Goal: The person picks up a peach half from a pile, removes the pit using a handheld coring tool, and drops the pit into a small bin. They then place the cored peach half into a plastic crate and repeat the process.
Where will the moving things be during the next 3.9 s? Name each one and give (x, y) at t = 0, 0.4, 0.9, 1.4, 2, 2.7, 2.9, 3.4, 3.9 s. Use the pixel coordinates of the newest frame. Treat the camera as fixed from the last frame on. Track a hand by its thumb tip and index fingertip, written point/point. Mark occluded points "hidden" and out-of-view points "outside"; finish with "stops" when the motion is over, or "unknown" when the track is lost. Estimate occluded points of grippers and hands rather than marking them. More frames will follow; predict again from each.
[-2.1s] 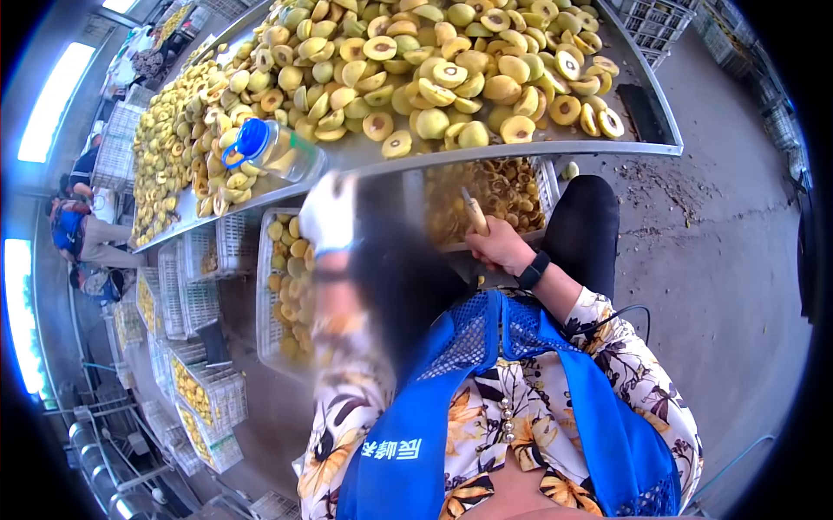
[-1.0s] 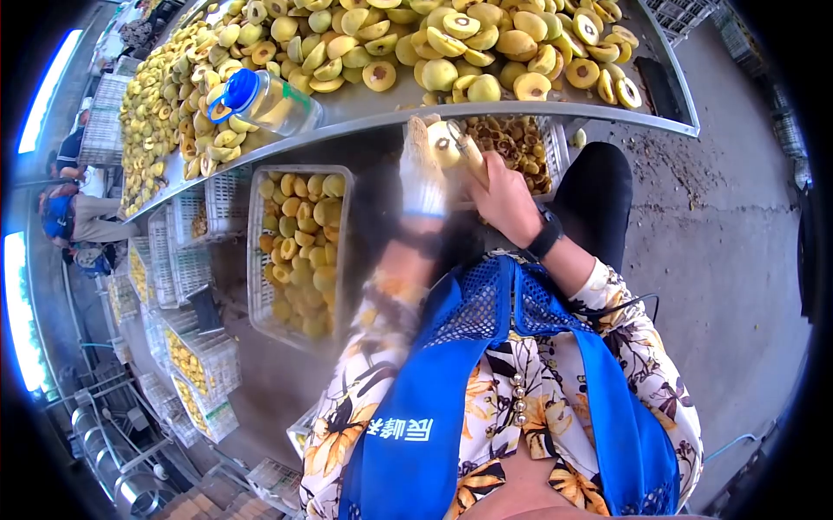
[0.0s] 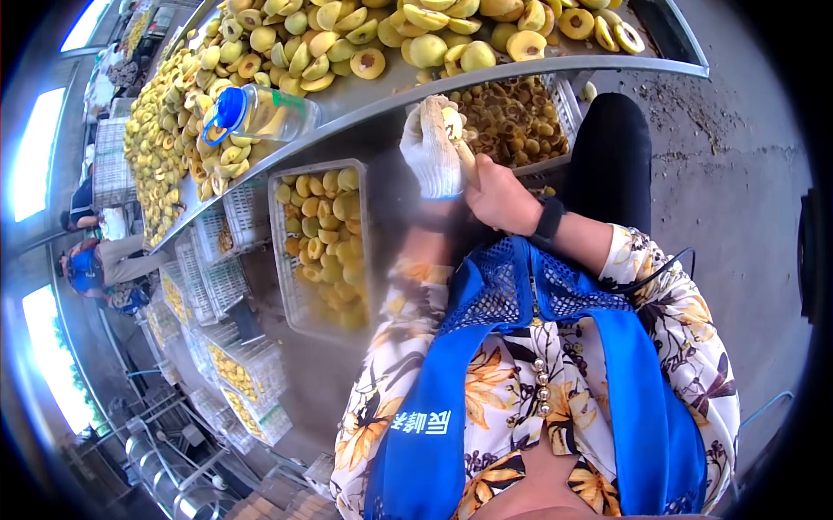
wooden-handled coring tool: (463, 153) (466, 157) (469, 167) (469, 166) (475, 169) (469, 171) (487, 141) (481, 136) (443, 128)
yellow peach half: (450, 125) (451, 132) (458, 140) (463, 140) (463, 140) (462, 141) (448, 147) (372, 175) (425, 158)
left hand: (421, 104)/(447, 108) (421, 96)/(451, 105) (439, 105)/(460, 117) (446, 111)/(460, 113) (437, 114)/(457, 121) (436, 113)/(460, 118) (403, 124)/(447, 118) (328, 176)/(362, 156) (395, 151)/(415, 143)
right hand: (467, 182)/(474, 173) (477, 183)/(479, 180) (475, 194)/(474, 185) (475, 204)/(472, 194) (477, 201)/(476, 194) (475, 209)/(465, 203) (487, 165)/(475, 163) (471, 170)/(472, 144) (441, 162)/(434, 155)

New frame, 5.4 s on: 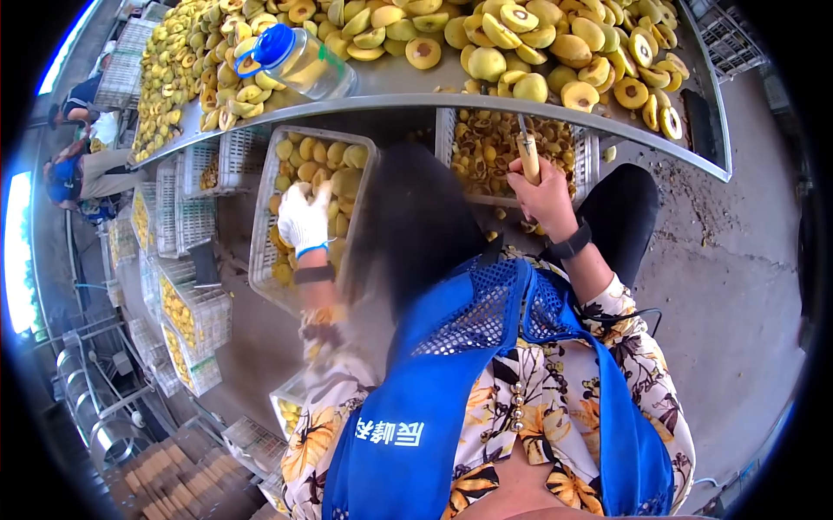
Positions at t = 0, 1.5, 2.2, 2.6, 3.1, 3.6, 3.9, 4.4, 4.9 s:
wooden-handled coring tool: (527, 152) (492, 168) (485, 185) (485, 191) (515, 170) (533, 167) (496, 148) (497, 162) (516, 141)
yellow peach half: (423, 53) (473, 150) (476, 156) (490, 162) hidden hidden hidden hidden hidden
yellow peach half: hidden hidden hidden hidden hidden hidden (465, 121) (487, 138) (495, 164)
yellow peach half: (485, 64) (485, 64) (485, 64) (485, 64) (485, 64) (482, 60) (405, 77) stops
left hand: (328, 182)/(305, 186) (439, 131)/(466, 126) (455, 129)/(469, 131) (478, 124)/(491, 135) (388, 131)/(376, 122) (496, 76)/(489, 54) (438, 93)/(456, 94) (474, 102)/(491, 112) (480, 90)/(518, 141)
right hand: (510, 176)/(512, 172) (493, 195)/(508, 185) (482, 207)/(490, 199) (481, 221)/(479, 215) (501, 193)/(506, 196) (527, 188)/(536, 187) (500, 176)/(511, 167) (507, 197)/(516, 189) (498, 166)/(517, 137)

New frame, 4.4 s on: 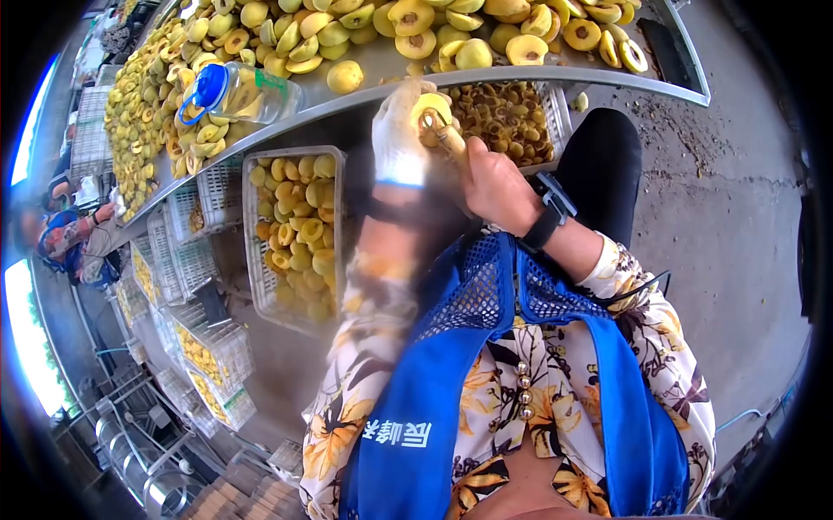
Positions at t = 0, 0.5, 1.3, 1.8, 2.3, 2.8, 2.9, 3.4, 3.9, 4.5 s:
wooden-handled coring tool: (449, 138) (460, 112) (457, 135) (457, 148) (449, 162) (451, 168) (451, 171) (443, 176) (469, 133) (478, 146)
yellow peach half: (431, 117) (443, 142) (433, 118) (435, 124) (443, 130) (451, 143) (450, 141) (440, 147) (328, 179) hidden
yellow peach half: (345, 77) (345, 77) (345, 77) (345, 77) (345, 77) (345, 77) (345, 77) (345, 77) (345, 77) (348, 56)
left hand: (407, 84)/(429, 89) (402, 71)/(462, 111) (391, 102)/(430, 94) (406, 82)/(445, 100) (424, 100)/(435, 106) (442, 116)/(450, 119) (442, 114)/(447, 115) (428, 112)/(441, 124) (303, 154)/(320, 157) (366, 57)/(350, 40)
right hand: (468, 171)/(476, 161) (446, 143)/(461, 108) (459, 161)/(477, 152) (461, 172)/(473, 164) (447, 190)/(452, 189) (449, 204)/(448, 200) (448, 208)/(445, 202) (443, 216)/(437, 206) (458, 161)/(456, 158) (470, 173)/(475, 169)

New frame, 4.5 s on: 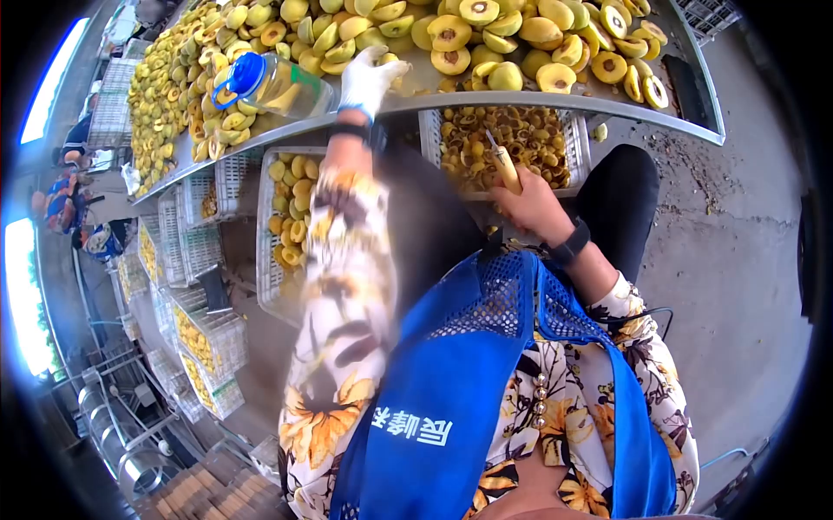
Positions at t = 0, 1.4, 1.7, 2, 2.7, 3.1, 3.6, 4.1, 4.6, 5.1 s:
wooden-handled coring tool: (504, 165) (467, 182) (467, 179) (492, 157) (559, 125) (522, 118) (486, 163) (482, 180) (477, 182) (504, 162)
yellow peach half: (387, 64) (462, 151) (465, 146) (343, 168) hidden hidden hidden hidden hidden hidden
yellow peach half: (449, 32) (449, 32) (449, 32) (449, 32) (467, 60) (481, 130) (466, 150) (475, 154) (483, 158) (461, 157)
left hand: (404, 67)/(390, 48) (447, 113)/(462, 125) (442, 109)/(462, 123) (319, 147)/(338, 146) (472, 63)/(449, 41) (447, 108)/(474, 95) (419, 110)/(467, 124) (463, 125)/(464, 125) (472, 130)/(479, 133) (300, 204)/(288, 204)
right hand: (493, 190)/(498, 187) (463, 216)/(466, 209) (460, 214)/(460, 206) (487, 189)/(487, 188) (536, 145)/(549, 130) (497, 131)/(498, 135) (491, 192)/(502, 183) (477, 207)/(479, 204) (471, 218)/(466, 210) (494, 182)/(496, 185)

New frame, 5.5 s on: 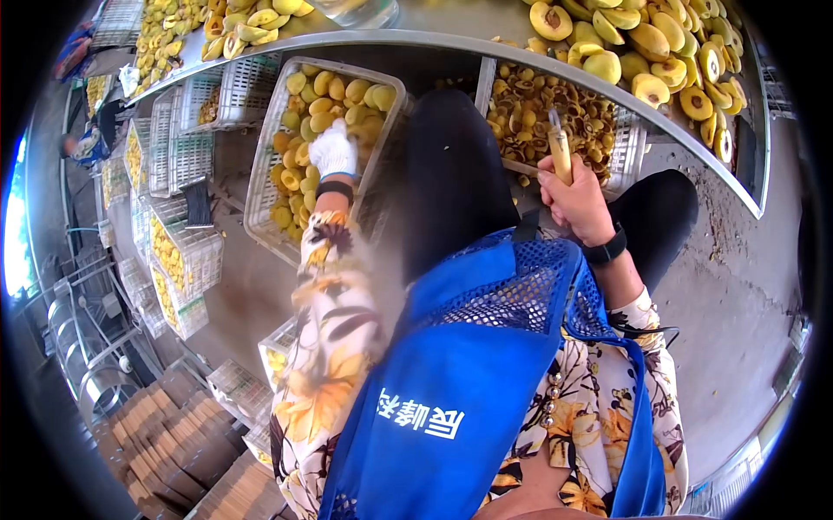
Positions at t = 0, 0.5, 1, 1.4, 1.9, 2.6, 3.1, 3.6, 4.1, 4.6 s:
wooden-handled coring tool: (560, 149) (566, 104) (567, 128) (528, 153) (557, 144) (561, 145) (599, 151) (613, 103) (573, 145) (558, 164)
yellow peach half: (543, 128) (519, 119) (546, 135) (553, 131) (522, 136) (415, 127) hidden hidden hidden hidden
yellow peach half: (549, 21) (549, 21) (549, 21) (549, 21) (549, 21) (549, 21) (564, 49) (583, 95) (536, 127) (563, 140)
left hand: (353, 136)/(346, 128) (492, 90)/(511, 84) (523, 90)/(545, 98) (530, 105)/(554, 113) (495, 90)/(519, 105) (378, 96)/(418, 103) (570, 31)/(553, 6) (579, 121)/(585, 74) (511, 93)/(537, 99) (565, 104)/(574, 117)
right hand: (543, 173)/(543, 169) (540, 125)/(534, 113) (547, 153)/(557, 134) (541, 162)/(547, 150) (550, 161)/(553, 131) (568, 164)/(570, 147) (592, 167)/(603, 165) (604, 119)/(600, 109) (564, 164)/(584, 164) (556, 193)/(570, 186)

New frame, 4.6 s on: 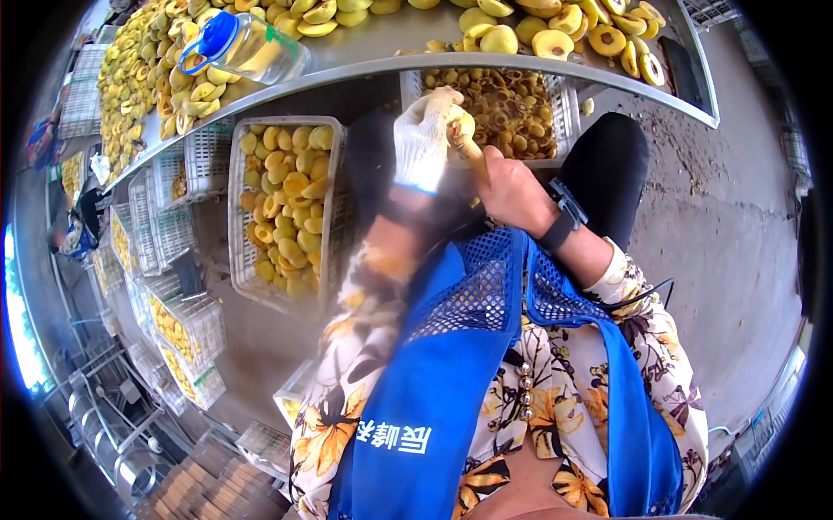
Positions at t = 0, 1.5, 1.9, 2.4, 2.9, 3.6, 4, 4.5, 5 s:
wooden-handled coring tool: (470, 151) (524, 119) (511, 68) (485, 122) (477, 144) (480, 141) (499, 124) (539, 102) (498, 108)
yellow peach half: hidden hidden (468, 70) (462, 91) (464, 110) (339, 124) hidden hidden hidden
yellow peach half: (500, 40) (500, 40) (500, 40) (500, 40) (500, 40) (500, 40) (500, 40) (458, 38) (477, 79)
left hand: (445, 92)/(463, 100) (484, 30)/(486, 20) (452, 71)/(453, 56) (432, 63)/(453, 67) (452, 76)/(465, 88) (315, 103)/(343, 98) (498, 36)/(475, 24) (430, 11)/(460, 16) (451, 54)/(474, 53)
right hand: (477, 179)/(490, 167) (507, 143)/(508, 138) (476, 84)/(492, 58) (484, 149)/(501, 135) (480, 171)/(489, 160) (473, 183)/(462, 172) (485, 151)/(489, 152) (525, 121)/(533, 123) (504, 142)/(517, 134)

